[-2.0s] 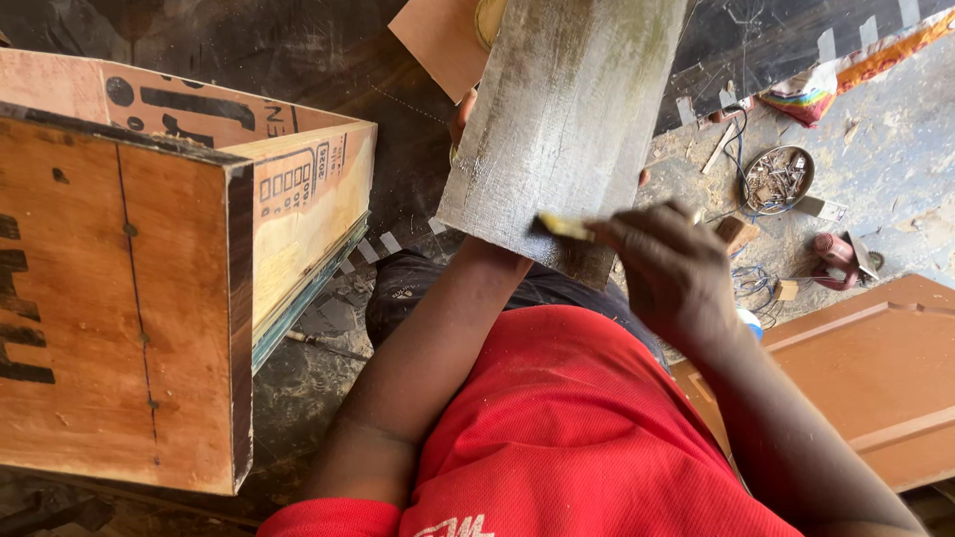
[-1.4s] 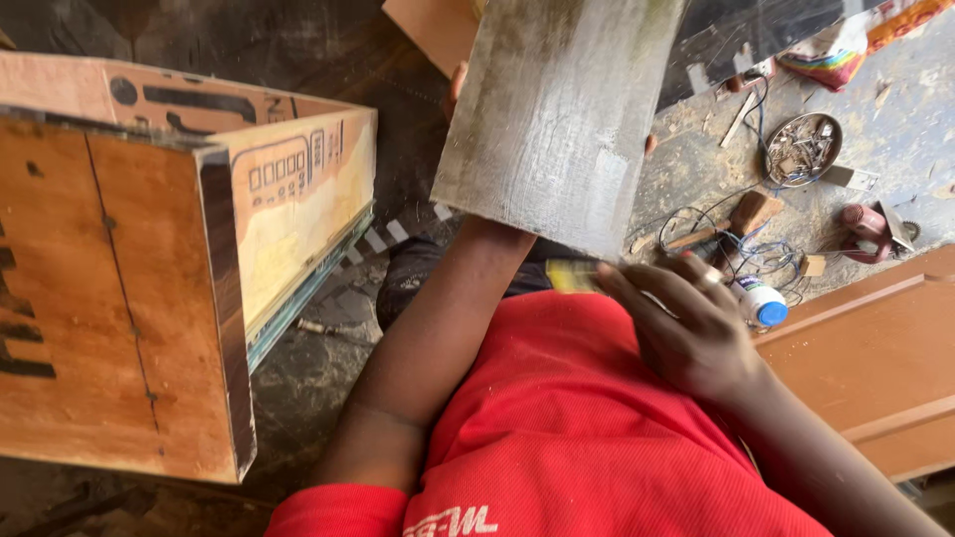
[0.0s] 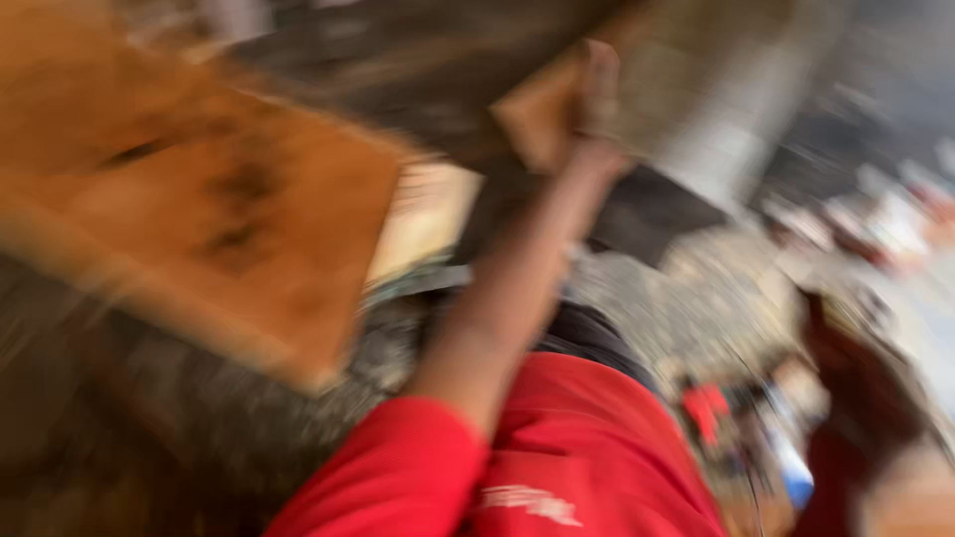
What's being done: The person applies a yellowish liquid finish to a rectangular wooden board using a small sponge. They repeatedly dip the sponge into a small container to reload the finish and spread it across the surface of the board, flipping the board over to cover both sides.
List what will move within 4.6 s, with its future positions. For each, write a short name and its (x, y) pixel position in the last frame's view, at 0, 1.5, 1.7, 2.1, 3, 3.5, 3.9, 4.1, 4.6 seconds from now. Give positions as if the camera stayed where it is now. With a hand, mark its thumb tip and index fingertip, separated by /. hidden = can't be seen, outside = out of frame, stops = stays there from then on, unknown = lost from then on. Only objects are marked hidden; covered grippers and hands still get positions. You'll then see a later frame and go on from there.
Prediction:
grey rectangular laminate sheet: (716, 97) (672, 101) (672, 107) (713, 49) hidden hidden hidden hidden hidden
small flat yellow-stained spreader: hidden hidden (591, 251) (583, 250) (439, 61) (446, 26) outside outside hidden
left hand: (591, 58)/(638, 47) (555, 234)/(560, 197) (554, 229)/(559, 191) (559, 253)/(567, 215) (192, 141)/(210, 116) (158, 65)/outside (160, 49)/outside (164, 44)/outside (166, 52)/outside
right hand: (804, 332)/(817, 322) (572, 233)/(570, 224) (592, 256)/(596, 243) (581, 252)/(586, 241) (454, 123)/(453, 95) (424, 112)/(431, 102) (270, 28)/(271, 12) outside outside

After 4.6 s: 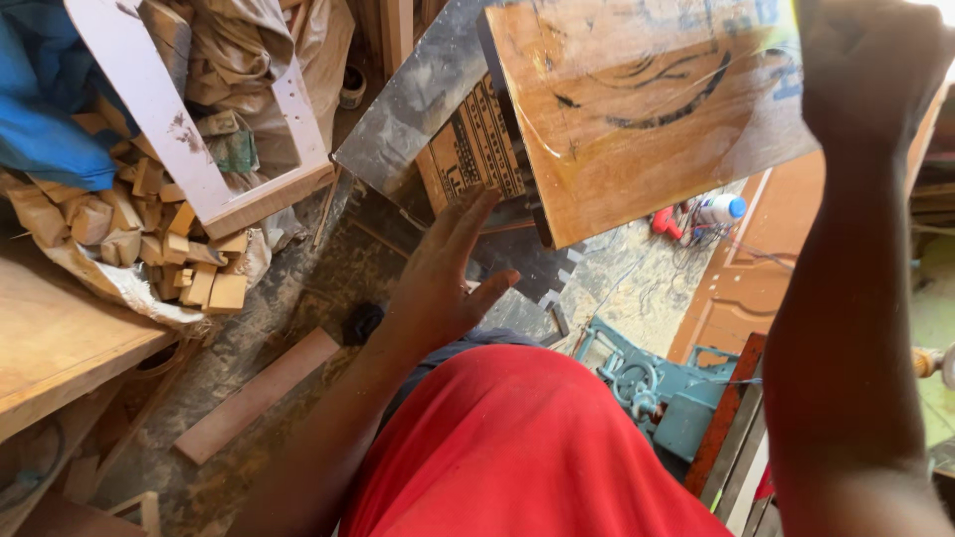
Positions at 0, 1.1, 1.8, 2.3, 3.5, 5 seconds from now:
left hand: (519, 277)/(490, 189) (507, 256)/(467, 182) (512, 241)/(476, 174) (530, 254)/(481, 208) (544, 320)/(473, 320) (534, 320)/(472, 300)
right hand: (807, 32)/(801, 53) (634, 11)/(624, 5) (719, 135)/(710, 121) (722, 74)/(707, 81) (848, 88)/(835, 92) (895, 51)/(893, 49)

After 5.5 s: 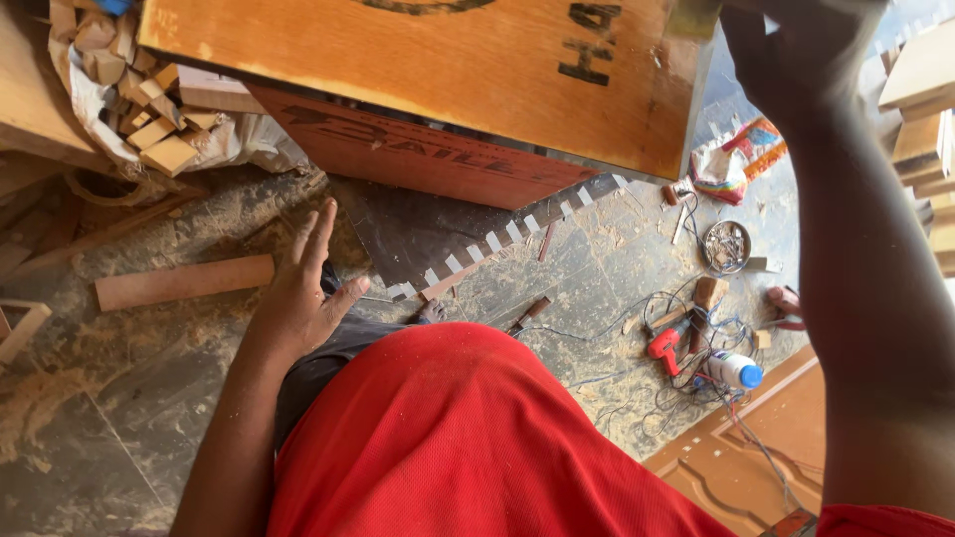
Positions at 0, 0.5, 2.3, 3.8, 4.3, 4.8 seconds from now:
left hand: (370, 281)/(325, 201) (374, 287)/(335, 211) (355, 290)/(326, 216) (337, 262)/(356, 211) (309, 236)/(333, 188) (259, 236)/(277, 196)

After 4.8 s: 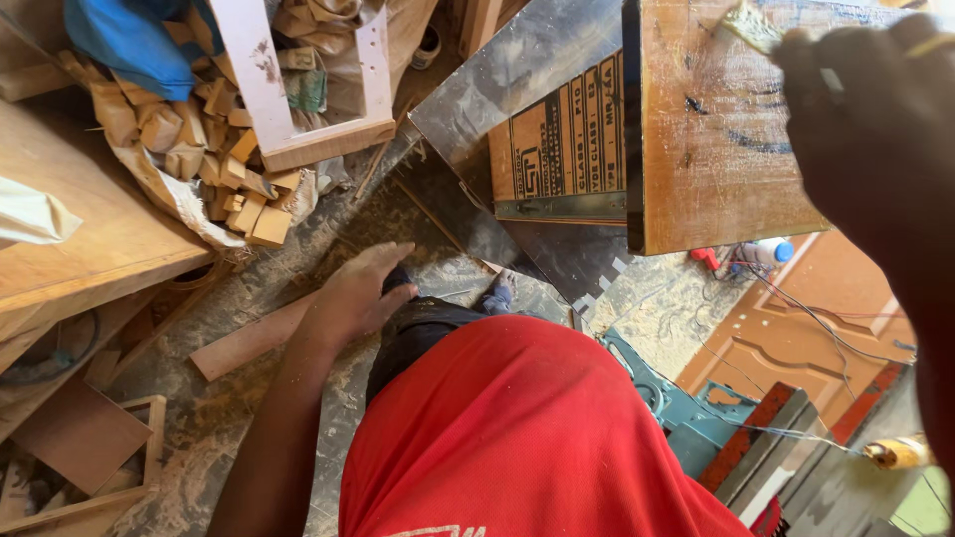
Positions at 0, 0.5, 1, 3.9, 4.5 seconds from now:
small flat yellow-stained spreader: (755, 30) (878, 55) (917, 41) outside (954, 121)
left hand: (414, 290)/(408, 242) (409, 290)/(402, 242) (403, 287)/(392, 240) (487, 299)/(476, 247) (628, 335)/(605, 292)
right hand: (808, 77)/(817, 57) (917, 34)/(921, 35) (910, 31)/(903, 39) outside outside

